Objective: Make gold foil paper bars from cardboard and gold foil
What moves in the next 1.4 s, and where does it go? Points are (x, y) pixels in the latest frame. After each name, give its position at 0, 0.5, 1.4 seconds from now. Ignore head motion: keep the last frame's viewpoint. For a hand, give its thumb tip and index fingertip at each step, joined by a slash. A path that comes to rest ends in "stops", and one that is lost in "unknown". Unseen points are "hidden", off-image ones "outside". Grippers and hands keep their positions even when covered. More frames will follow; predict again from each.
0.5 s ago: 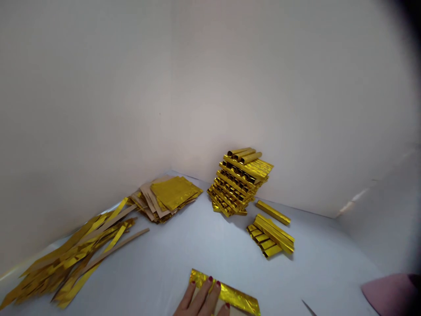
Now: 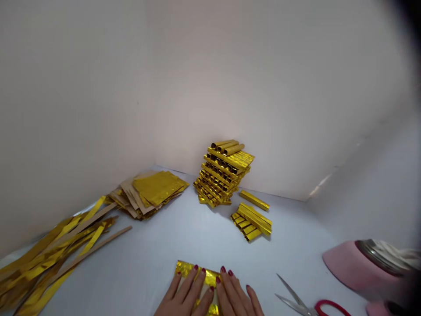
left hand: (206, 311)/(211, 290) (203, 305)/(208, 279) (191, 294)/(197, 264)

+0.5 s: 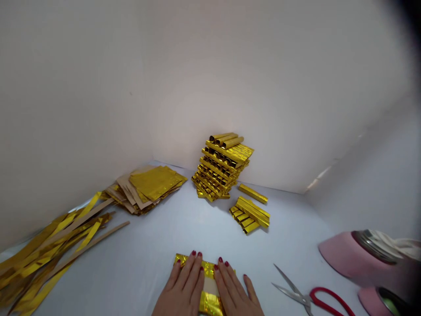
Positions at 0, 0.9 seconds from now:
left hand: (202, 295)/(206, 271) (190, 285)/(196, 257)
right hand: (225, 292)/(211, 272) (226, 302)/(222, 271)

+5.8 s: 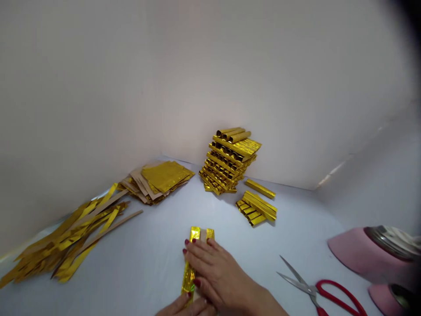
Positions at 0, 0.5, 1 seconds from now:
right hand: (197, 274)/(185, 248) (196, 242)/(189, 222) (215, 296)/(209, 286)

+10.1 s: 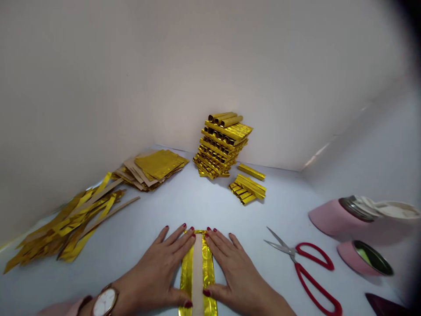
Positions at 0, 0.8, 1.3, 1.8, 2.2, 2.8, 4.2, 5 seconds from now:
folded gold foil paper sheet: (198, 276) (199, 274) (199, 269) (199, 267) (202, 250) (203, 246) (188, 263) (190, 264)
left hand: (191, 304)/(199, 237) outside/(194, 308) (187, 310)/outside (183, 300)/(187, 315) (186, 282)/(195, 289) (194, 295)/(205, 285) (166, 277)/(182, 262) (164, 251)/(178, 235)
right hand: (206, 292)/(203, 236) outside/(210, 296) (217, 306)/outside (217, 298)/(211, 308) (218, 281)/(214, 292) (218, 275)/(211, 280) (217, 285)/(212, 269) (217, 287)/(213, 270)

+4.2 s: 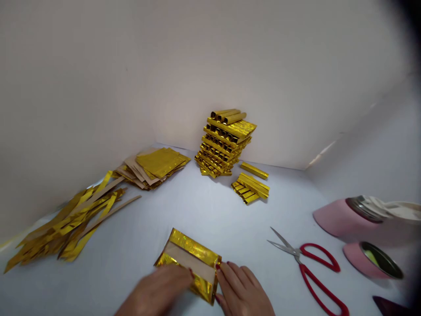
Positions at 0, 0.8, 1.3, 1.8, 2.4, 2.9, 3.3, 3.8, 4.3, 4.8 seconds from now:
folded gold foil paper sheet: (189, 264) (191, 265) (197, 263) (197, 262) stops
left hand: (168, 279)/(183, 263) (165, 251)/(179, 235) (171, 262)/(182, 241) (176, 281)/(178, 277) (175, 280)/(187, 277) (176, 280)/(186, 278) (179, 278)/(187, 279) (178, 277)/(184, 281) (168, 272)/(180, 271) (172, 271)/(182, 276)
right hand: (219, 287)/(214, 270) (219, 288)/(215, 271) (231, 275)/(221, 263) (228, 284)/(222, 281) (232, 288)/(218, 283) (210, 288)/(206, 277) (211, 282)/(200, 278) (224, 282)/(216, 274) (230, 280)/(219, 277) (220, 278)/(205, 275)

